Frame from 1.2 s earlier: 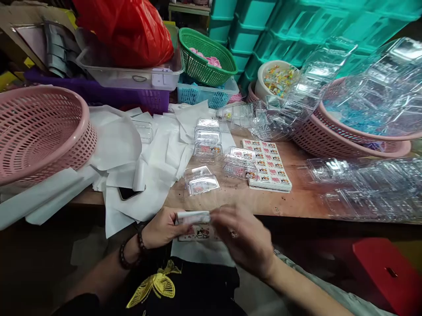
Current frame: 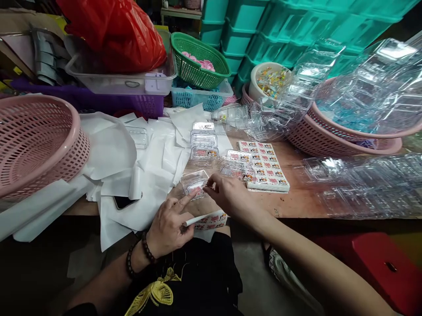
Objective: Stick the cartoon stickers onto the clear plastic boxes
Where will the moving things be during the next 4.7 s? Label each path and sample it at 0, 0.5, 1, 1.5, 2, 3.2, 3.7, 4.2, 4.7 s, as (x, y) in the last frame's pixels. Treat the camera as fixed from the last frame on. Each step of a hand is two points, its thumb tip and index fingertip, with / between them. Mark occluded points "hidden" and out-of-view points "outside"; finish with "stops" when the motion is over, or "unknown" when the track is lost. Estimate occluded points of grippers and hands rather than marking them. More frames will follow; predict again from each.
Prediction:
cartoon sticker sheet: (207, 223) (207, 235) (199, 252) (196, 269) (188, 253) (177, 247) (183, 223) (186, 207) (188, 239)
single clear plastic box: (196, 184) (199, 185) (199, 186) (212, 180) (209, 188) stops
row of clear plastic boxes: (204, 142) (204, 142) (204, 142) (204, 142) (204, 142) (203, 138) (179, 171) stops
cartoon sticker: (196, 190) (201, 190) (199, 193) (218, 188) (208, 193) stops
left hand: (191, 222)/(193, 225) (190, 227)/(192, 232) (177, 236)/(178, 242) (171, 249)/(171, 254) (167, 234)/(169, 239) (148, 215)/(157, 210) unknown
right hand: (205, 186)/(208, 186) (214, 197)/(208, 174) (210, 197)/(204, 171) (218, 184)/(212, 174) (228, 184)/(218, 161) (210, 154)/(217, 127) unknown

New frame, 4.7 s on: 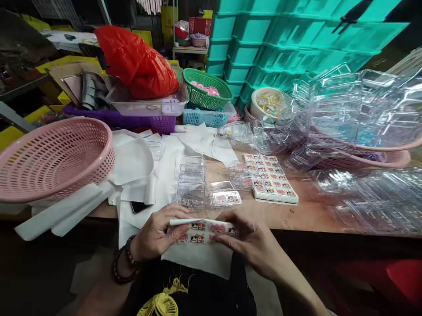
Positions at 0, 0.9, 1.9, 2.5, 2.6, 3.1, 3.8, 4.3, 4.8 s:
cartoon sticker sheet: (200, 239) (199, 263) (195, 225) (196, 218) (196, 217) (185, 229) (189, 234) (180, 216) (187, 208)
cartoon sticker: hidden hidden hidden hidden hidden hidden hidden (163, 201) (185, 160)
left hand: (184, 228)/(194, 222) (201, 248)/(194, 251) (184, 222)/(184, 224) (183, 218)/(185, 221) (183, 217)/(186, 219) (182, 222)/(182, 209) (193, 231)/(188, 233) (184, 202)/(187, 216) (180, 200)/(184, 201)
right hand: (217, 239)/(217, 224) (220, 235)/(215, 234) (185, 182)/(194, 188) (192, 185)/(195, 186) (193, 186)/(197, 181) (194, 225)/(197, 225) (206, 229)/(200, 238) (189, 225)/(185, 225) (188, 163)/(198, 167)

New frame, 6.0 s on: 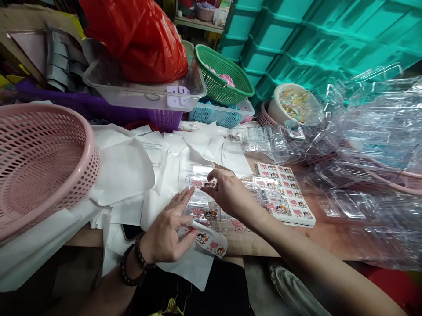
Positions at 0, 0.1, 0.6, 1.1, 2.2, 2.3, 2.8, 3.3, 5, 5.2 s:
cartoon sticker sheet: (203, 248) (203, 250) (204, 255) (206, 287) (203, 306) (217, 280) (210, 249) (208, 248) (153, 156) (185, 159)
cartoon sticker: hidden hidden hidden hidden hidden (231, 207) (199, 191) (200, 192) (201, 195) (201, 195)
left hand: (193, 231)/(197, 233) (193, 231)/(197, 233) (195, 234)/(194, 240) (180, 249)/(179, 219) (199, 261)/(187, 258) (197, 250)/(194, 248) (197, 236)/(196, 237) (197, 236)/(196, 237) (144, 144)/(125, 130) (202, 183)/(189, 161)
right hand: (203, 186)/(209, 181) (205, 185)/(214, 173) (204, 182)/(207, 163) (224, 259)/(225, 246) (268, 264)/(266, 271) (240, 210)/(243, 214) (204, 185)/(212, 192) (203, 186)/(209, 192) (321, 145)/(327, 130) (300, 142)/(328, 122)

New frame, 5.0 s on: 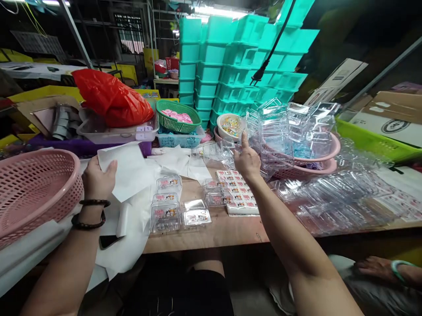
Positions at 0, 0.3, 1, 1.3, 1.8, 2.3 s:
cartoon sticker sheet: (124, 170) (136, 164) stops
cartoon sticker: hidden hidden (207, 156) (199, 168) stops
left hand: (117, 162)/(105, 155) (149, 177)/(142, 167) (193, 162)/(198, 169) stops
right hand: (232, 149)/(235, 140) (227, 149)/(240, 135) (208, 161)/(211, 161) (199, 165)/(207, 167) (200, 165)/(202, 166) (200, 166)/(203, 166)

